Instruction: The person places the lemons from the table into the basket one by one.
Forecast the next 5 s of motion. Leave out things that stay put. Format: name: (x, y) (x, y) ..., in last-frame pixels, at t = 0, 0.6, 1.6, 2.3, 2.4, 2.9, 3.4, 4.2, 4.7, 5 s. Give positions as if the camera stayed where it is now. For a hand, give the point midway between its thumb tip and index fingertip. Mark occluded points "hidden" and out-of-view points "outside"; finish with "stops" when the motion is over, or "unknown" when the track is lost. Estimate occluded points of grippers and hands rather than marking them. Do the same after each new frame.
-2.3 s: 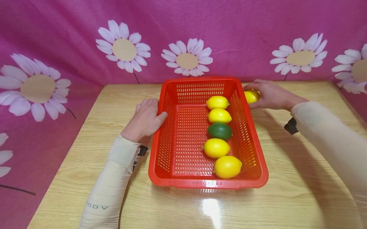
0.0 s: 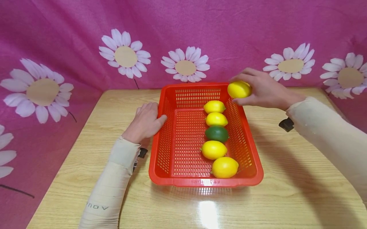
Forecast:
yellow lemon: (239, 90) (227, 93) (213, 110) (207, 127) (207, 129) (203, 141) (200, 146) (202, 163) stops
right hand: (232, 93) (221, 97) (207, 115) (203, 132) (202, 135) (199, 146) (197, 152) (199, 168) stops

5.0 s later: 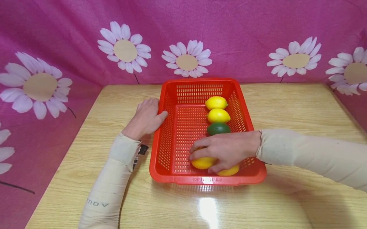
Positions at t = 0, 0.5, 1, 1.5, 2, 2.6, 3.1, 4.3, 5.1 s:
right hand: (201, 166) (202, 167) (204, 160) (209, 151) (221, 139) (238, 130) (251, 127) (249, 144) (242, 151)

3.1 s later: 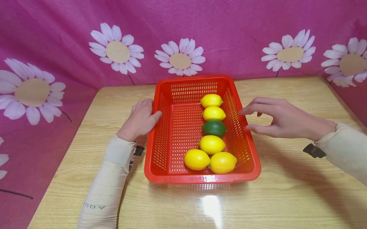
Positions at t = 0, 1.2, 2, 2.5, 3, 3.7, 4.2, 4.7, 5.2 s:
yellow lemon: hidden hidden hidden hidden (252, 147) (255, 139) (257, 136) (260, 133) (263, 127)
right hand: (245, 124) (244, 141) (237, 148) (237, 149) (238, 147) (246, 142) (248, 140) (251, 137) (254, 131)

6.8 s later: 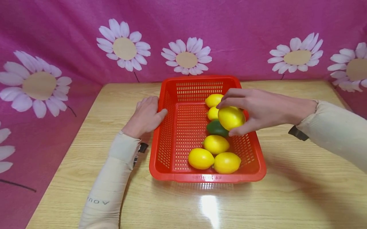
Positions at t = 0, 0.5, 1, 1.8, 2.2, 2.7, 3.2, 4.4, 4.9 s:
yellow lemon: (232, 118) (219, 118) (209, 119) (196, 120) (188, 122) (188, 129) (189, 136) (192, 138) (192, 140)
right hand: (225, 123) (213, 122) (203, 124) (191, 125) (183, 127) (185, 133) (186, 138) (190, 141) (189, 142)

